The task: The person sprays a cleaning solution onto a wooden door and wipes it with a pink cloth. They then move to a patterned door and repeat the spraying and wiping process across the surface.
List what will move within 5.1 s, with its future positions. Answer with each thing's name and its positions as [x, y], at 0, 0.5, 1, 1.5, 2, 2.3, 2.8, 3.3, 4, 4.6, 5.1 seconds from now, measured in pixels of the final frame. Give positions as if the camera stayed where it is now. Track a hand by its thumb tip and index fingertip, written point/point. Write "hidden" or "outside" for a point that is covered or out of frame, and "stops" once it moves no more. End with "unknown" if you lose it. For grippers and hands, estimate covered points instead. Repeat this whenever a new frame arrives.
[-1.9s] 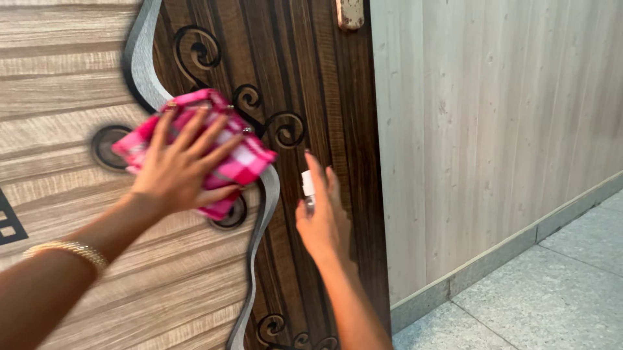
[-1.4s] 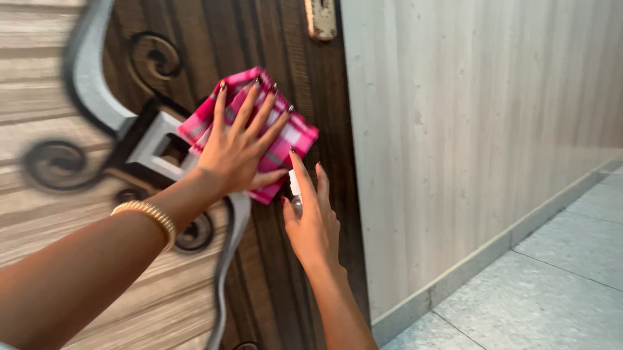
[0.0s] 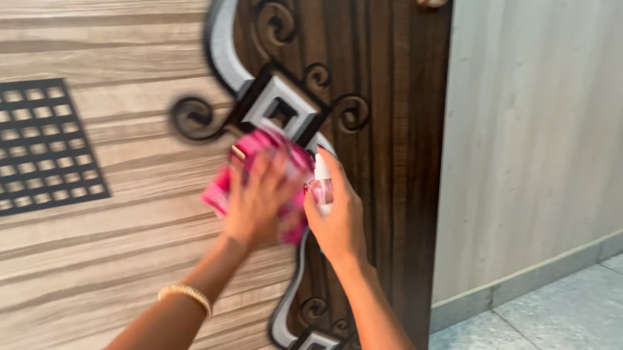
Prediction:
pink checkered cloth: [261, 185] [65, 117] [129, 315] outside [14, 282] outside [19, 316] [215, 274] [228, 321] [344, 255] [363, 186]
small clear spray bottle: [324, 194] [192, 229] [120, 261] [66, 295] [42, 320] [39, 333] [16, 331] [175, 282] [365, 272] [437, 249] [441, 238]
left hand: [291, 220]/[298, 175] [145, 140]/[102, 83] [183, 311]/[155, 269] [21, 233]/outside [79, 278]/[5, 259] [70, 338]/outside [69, 300]/outside [245, 273]/[218, 255] [264, 298]/[216, 292] [376, 285]/[368, 238] [386, 221]/[383, 179]
right hand: [309, 188]/[320, 149] [175, 231]/[176, 184] [108, 260]/[107, 215] [44, 296]/[40, 246] [26, 327]/[12, 273] [22, 339]/outside [6, 332]/outside [168, 286]/[146, 244] [352, 272]/[348, 238] [422, 249]/[423, 210] [429, 237]/[434, 201]

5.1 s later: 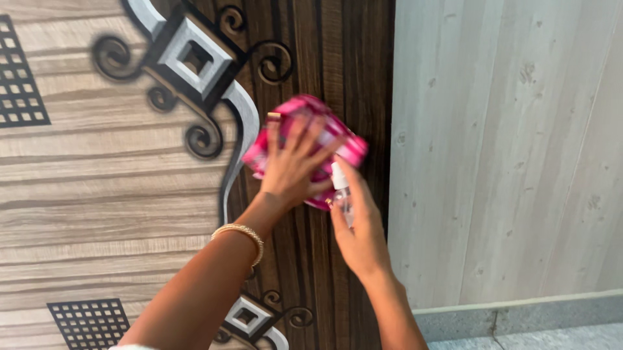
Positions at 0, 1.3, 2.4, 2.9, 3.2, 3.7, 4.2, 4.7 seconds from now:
pink checkered cloth: [305, 151] [241, 114] [307, 98] [184, 52] [314, 26] [193, 50] outside [318, 204]
small clear spray bottle: [345, 204] [354, 180] [334, 173] [336, 107] [352, 46] [316, 2] outside [381, 247]
left hand: [328, 193]/[329, 146] [278, 149]/[276, 95] [334, 139]/[331, 88] [247, 69]/[207, 4] [353, 51]/outside [247, 66]/[208, 6] [214, 22]/outside [334, 232]/[352, 202]
right hand: [335, 202]/[339, 159] [335, 180]/[351, 131] [317, 172]/[334, 122] [316, 102]/[331, 48] [338, 36]/outside outside outside [366, 246]/[372, 227]

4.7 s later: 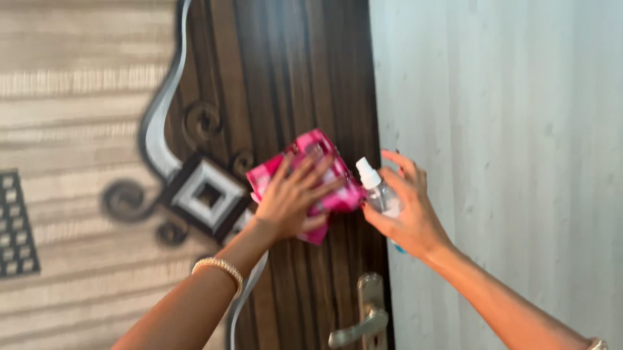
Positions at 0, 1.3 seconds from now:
pink checkered cloth: [307, 183] [341, 172]
small clear spray bottle: [383, 202] [383, 228]
left hand: [327, 214]/[343, 174] [357, 184]/[352, 137]
right hand: [367, 206]/[370, 183] [372, 231]/[365, 217]

